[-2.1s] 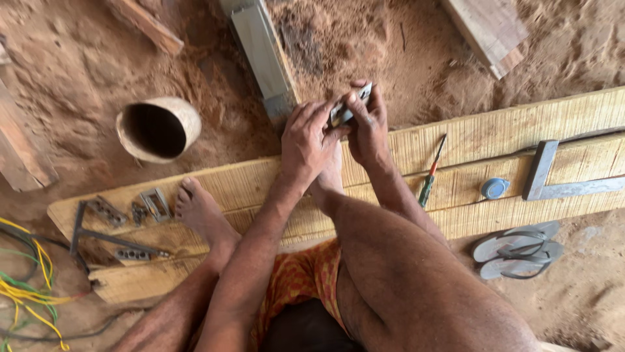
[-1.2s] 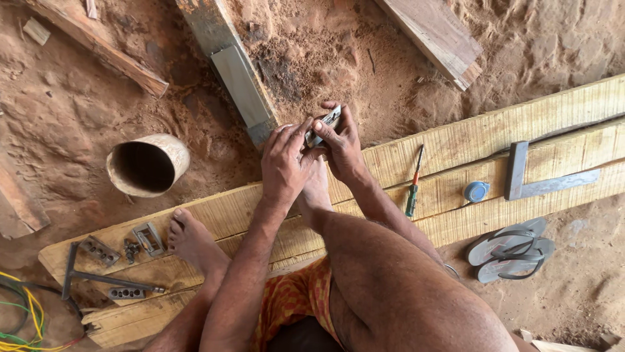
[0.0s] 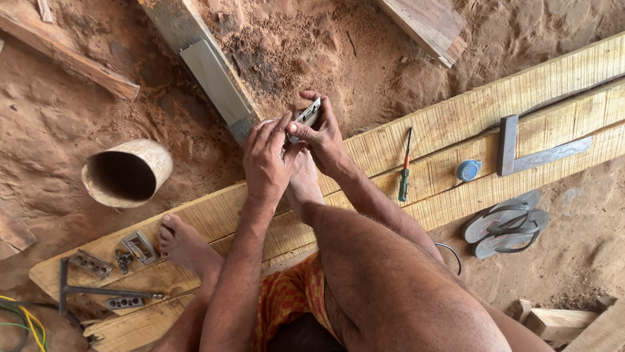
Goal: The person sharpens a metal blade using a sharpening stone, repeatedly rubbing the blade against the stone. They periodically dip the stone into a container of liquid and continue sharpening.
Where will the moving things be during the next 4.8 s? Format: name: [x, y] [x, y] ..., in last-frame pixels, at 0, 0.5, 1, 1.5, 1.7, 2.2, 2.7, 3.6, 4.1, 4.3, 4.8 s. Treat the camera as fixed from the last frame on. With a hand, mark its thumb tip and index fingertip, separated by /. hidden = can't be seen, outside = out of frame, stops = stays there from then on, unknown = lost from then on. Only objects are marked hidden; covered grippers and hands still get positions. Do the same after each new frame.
left hand: [302, 145]/[286, 112] [303, 147]/[283, 117] [299, 145]/[280, 114] [301, 142]/[283, 114] [305, 140]/[285, 114] [304, 139]/[291, 119] [302, 137]/[291, 118] [302, 137]/[290, 118] [303, 140]/[294, 123] stops
right hand: [292, 128]/[304, 93] [312, 107]/[303, 104] [307, 106]/[300, 103] [308, 103]/[302, 102] [313, 105]/[304, 103] [322, 104]/[308, 107] [322, 101]/[309, 107] [325, 100]/[309, 104] [328, 99]/[311, 108] [330, 100]/[313, 108] [317, 108]/[314, 107]

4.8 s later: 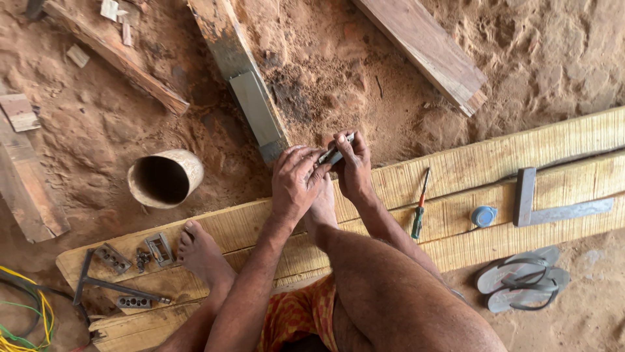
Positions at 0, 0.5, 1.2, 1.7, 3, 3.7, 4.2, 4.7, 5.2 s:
metal blade in clamp holder: [334, 152] [333, 146] [335, 148] [334, 149] [272, 99] [275, 92] [276, 113] [272, 109] [270, 113]
left hand: [327, 167]/[319, 151] [331, 167]/[316, 147] [329, 170]/[316, 151] [327, 174]/[315, 152] [320, 144]/[277, 112] [327, 141]/[281, 104] [324, 164]/[280, 118] [308, 157]/[272, 108] [312, 160]/[272, 112]
right hand: [343, 138]/[340, 138] [342, 133]/[339, 129] [331, 140]/[338, 125] [328, 148]/[336, 131] [274, 84]/[271, 68] [282, 77]/[285, 76] [282, 98]/[287, 87] [280, 85]/[282, 85] [272, 91]/[275, 91]

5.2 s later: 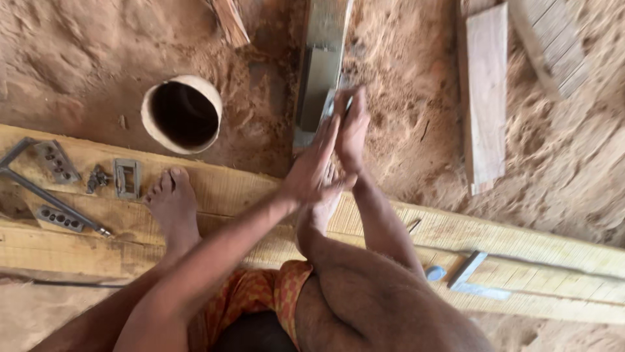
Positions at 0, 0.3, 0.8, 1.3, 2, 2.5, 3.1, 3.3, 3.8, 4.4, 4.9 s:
metal blade in clamp holder: [334, 105] [349, 54] [348, 56] [348, 55] [335, 102] [336, 101] [326, 127] [349, 59] [347, 61] [352, 46] [351, 45]
left hand: [357, 179]/[339, 107] [378, 131]/[353, 57] [366, 133]/[346, 64] [367, 130]/[345, 59] [355, 174]/[333, 110] [357, 173]/[330, 106] [349, 189]/[325, 126] [367, 132]/[341, 65] [363, 133]/[336, 67] [367, 119]/[341, 53] [362, 119]/[337, 54]
right hand: [346, 81]/[343, 79] [369, 41]/[359, 26] [364, 30]/[353, 31] [359, 34]/[352, 33] [346, 85]/[337, 83] [343, 83]/[340, 83] [334, 99]/[332, 101] [357, 32]/[351, 36] [357, 36]/[352, 38] [359, 22]/[359, 22] [360, 18]/[355, 21]

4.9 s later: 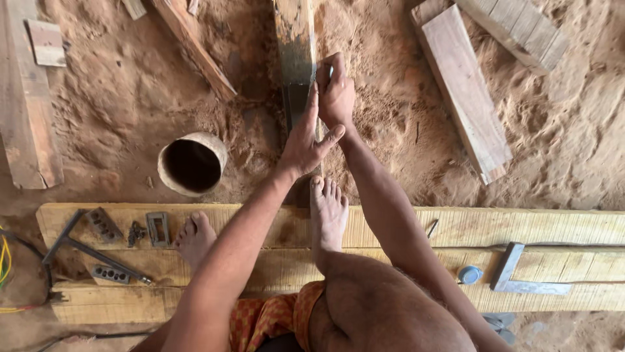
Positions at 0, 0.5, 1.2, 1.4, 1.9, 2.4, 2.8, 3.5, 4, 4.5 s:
metal blade in clamp holder: [320, 75] [319, 85] [317, 131] [318, 113] [320, 115] [321, 116] [319, 145] [326, 84] [327, 85] [326, 94]
left hand: [342, 135]/[312, 85] [342, 145]/[312, 96] [338, 189]/[311, 139] [337, 168]/[310, 122] [342, 176]/[314, 124] [344, 175]/[316, 125] [347, 198]/[317, 146] [356, 134]/[323, 86] [363, 135]/[326, 86] [362, 144]/[329, 98]
right hand: [322, 51]/[320, 55] [320, 65]/[320, 65] [312, 114]/[316, 109] [321, 92]/[319, 91] [323, 97]/[321, 99] [325, 97]/[321, 103] [322, 124]/[322, 123] [331, 65]/[330, 70] [335, 62]/[332, 66] [330, 69]/[333, 74]

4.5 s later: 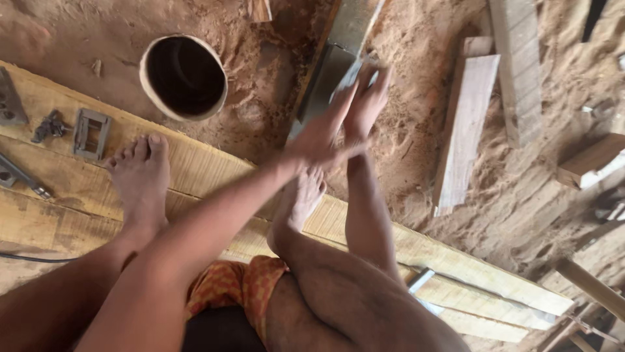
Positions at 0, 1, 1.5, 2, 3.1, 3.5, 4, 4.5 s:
metal blade in clamp holder: [355, 78] [347, 94] [343, 95] [338, 103] [354, 72] [331, 110] [327, 114] [327, 115]
left hand: [370, 145]/[353, 84] [354, 164]/[342, 101] [351, 162]/[334, 102] [344, 167]/[330, 103] [373, 140]/[349, 76] [350, 175]/[324, 112] [344, 179]/[323, 114] [349, 173]/[326, 105]
right hand: [373, 56]/[368, 61] [356, 79]/[353, 84] [351, 77]/[346, 82] [348, 80]/[337, 88] [364, 48]/[360, 52] [340, 87]/[335, 87] [337, 91]/[330, 90] [335, 92]/[335, 89]

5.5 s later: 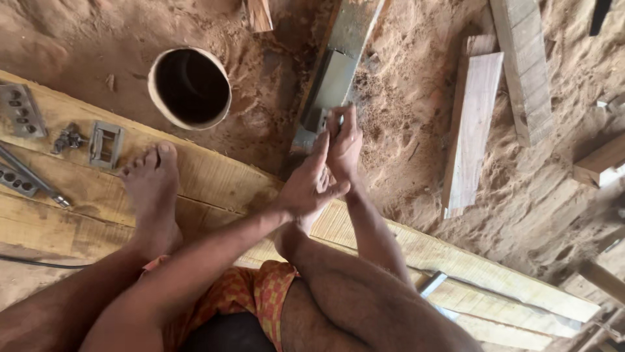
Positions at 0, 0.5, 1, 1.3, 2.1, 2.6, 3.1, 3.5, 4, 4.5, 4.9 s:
metal blade in clamp holder: [330, 120] [334, 116] [338, 105] [363, 66] [329, 123] [329, 122] [330, 116] [353, 80] [355, 72] [358, 65] [350, 72]
left hand: [352, 181]/[328, 117] [351, 179]/[327, 116] [357, 173]/[334, 105] [382, 134]/[358, 71] [348, 190]/[325, 119] [349, 185]/[326, 119] [351, 181]/[329, 111] [370, 145]/[347, 80] [376, 133]/[351, 67] [376, 127]/[350, 62] [366, 131]/[339, 78]
right hand: [340, 98]/[334, 98] [343, 96]/[337, 96] [349, 87]/[341, 90] [368, 53]/[366, 55] [340, 102]/[335, 102] [338, 100]/[334, 100] [340, 90]/[335, 93] [363, 59]/[353, 60] [363, 46]/[357, 45] [366, 35]/[362, 34] [356, 47]/[361, 43]

